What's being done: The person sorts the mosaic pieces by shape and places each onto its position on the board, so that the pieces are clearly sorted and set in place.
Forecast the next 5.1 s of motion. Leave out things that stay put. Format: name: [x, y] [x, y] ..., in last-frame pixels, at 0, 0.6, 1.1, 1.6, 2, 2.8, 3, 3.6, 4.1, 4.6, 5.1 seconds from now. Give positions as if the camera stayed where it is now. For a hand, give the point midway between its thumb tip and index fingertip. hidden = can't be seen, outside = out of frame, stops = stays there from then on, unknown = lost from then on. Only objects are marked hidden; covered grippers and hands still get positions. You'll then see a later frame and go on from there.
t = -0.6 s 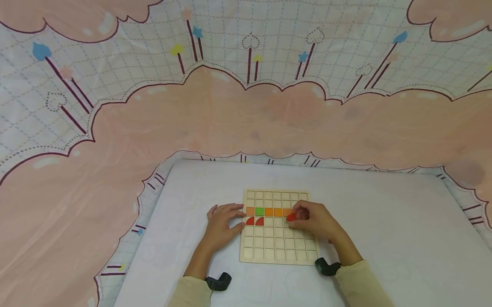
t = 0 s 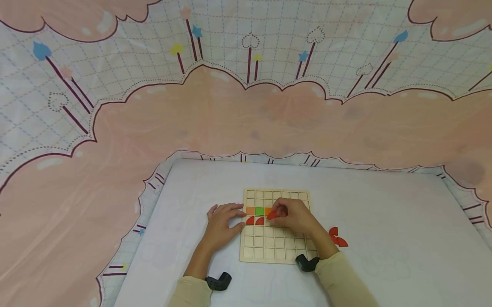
red quarter-circle mosaic piece: [334, 231] [334, 231] [334, 231] [334, 231] [334, 231] [334, 231] [334, 231] [333, 229] [333, 229] [326, 225] [304, 219]
right hand: [266, 218] [265, 223] [265, 221] [266, 221] [272, 216] [322, 222] [326, 224] [329, 230] [329, 229] [320, 223] [301, 217]

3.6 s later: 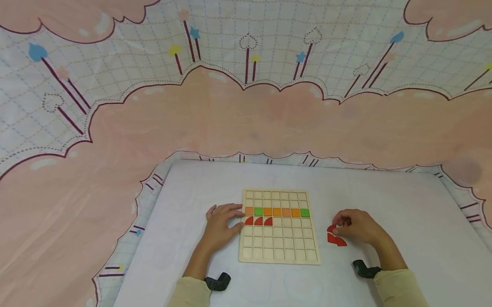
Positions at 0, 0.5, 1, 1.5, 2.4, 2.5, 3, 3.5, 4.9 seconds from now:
red quarter-circle mosaic piece: [332, 229] [332, 228] [324, 224] [302, 219] [276, 216] [276, 216] [277, 218] stops
right hand: [327, 229] [328, 229] [319, 223] [299, 217] [272, 213] [272, 213] [272, 216] [274, 219] [275, 222]

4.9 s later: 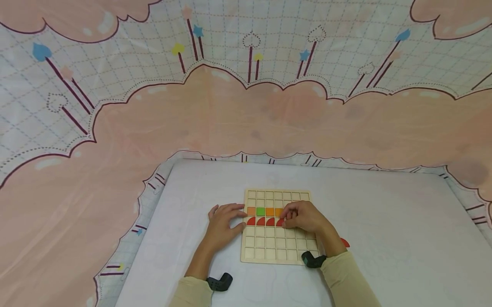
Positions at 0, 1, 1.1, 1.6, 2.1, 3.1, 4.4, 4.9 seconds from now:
red quarter-circle mosaic piece: [335, 240] [335, 240] [335, 240] [333, 239] [333, 233] [316, 222] [290, 221] [289, 223]
right hand: [277, 222] [313, 219] [319, 223] [328, 238] [327, 233] [308, 223] [286, 217] [287, 219]

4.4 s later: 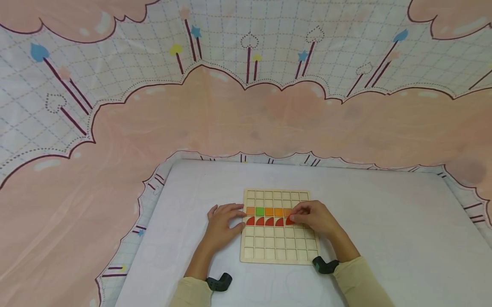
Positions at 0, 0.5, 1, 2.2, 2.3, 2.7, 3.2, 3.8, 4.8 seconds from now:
red quarter-circle mosaic piece: [344, 241] [344, 241] [344, 241] [344, 241] [344, 241] [344, 237] [339, 230] [332, 223] [307, 217]
right hand: [285, 217] [286, 219] [286, 221] [316, 220] [322, 223] [337, 235] [334, 230] [323, 222] [300, 214]

